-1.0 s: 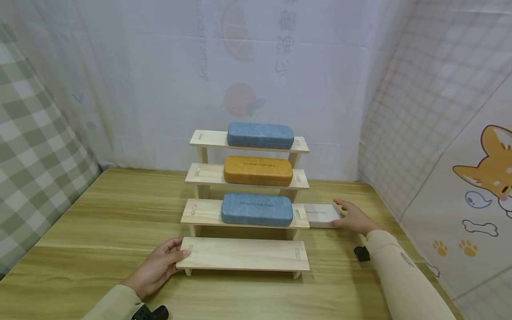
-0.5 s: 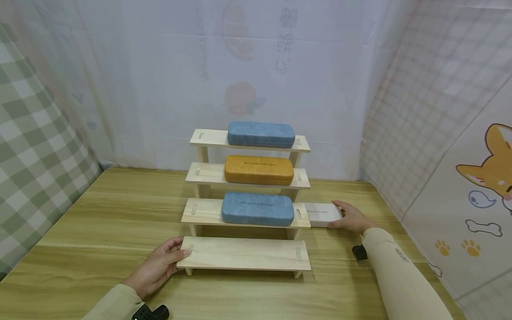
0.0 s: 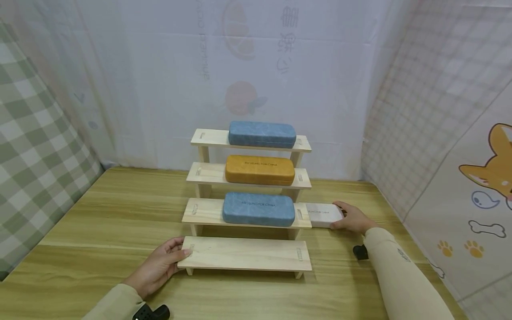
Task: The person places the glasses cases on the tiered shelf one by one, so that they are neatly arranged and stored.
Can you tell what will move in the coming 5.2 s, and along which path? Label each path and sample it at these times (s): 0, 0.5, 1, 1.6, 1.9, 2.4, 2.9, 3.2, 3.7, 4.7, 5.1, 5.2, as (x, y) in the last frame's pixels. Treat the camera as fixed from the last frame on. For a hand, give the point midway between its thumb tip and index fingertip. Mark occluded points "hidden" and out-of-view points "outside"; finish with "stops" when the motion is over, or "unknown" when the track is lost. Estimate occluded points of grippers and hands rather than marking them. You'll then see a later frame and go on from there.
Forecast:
white glasses case: (319, 214) (321, 215) (329, 213) (343, 212) (351, 214) (360, 224) (352, 238) (345, 244) (322, 251) (278, 252) (269, 251) (266, 251)
right hand: (338, 216) (340, 216) (351, 216) (368, 216) (377, 220) (388, 230) (382, 241) (374, 246) (350, 253) (306, 255) (294, 253) (292, 253)

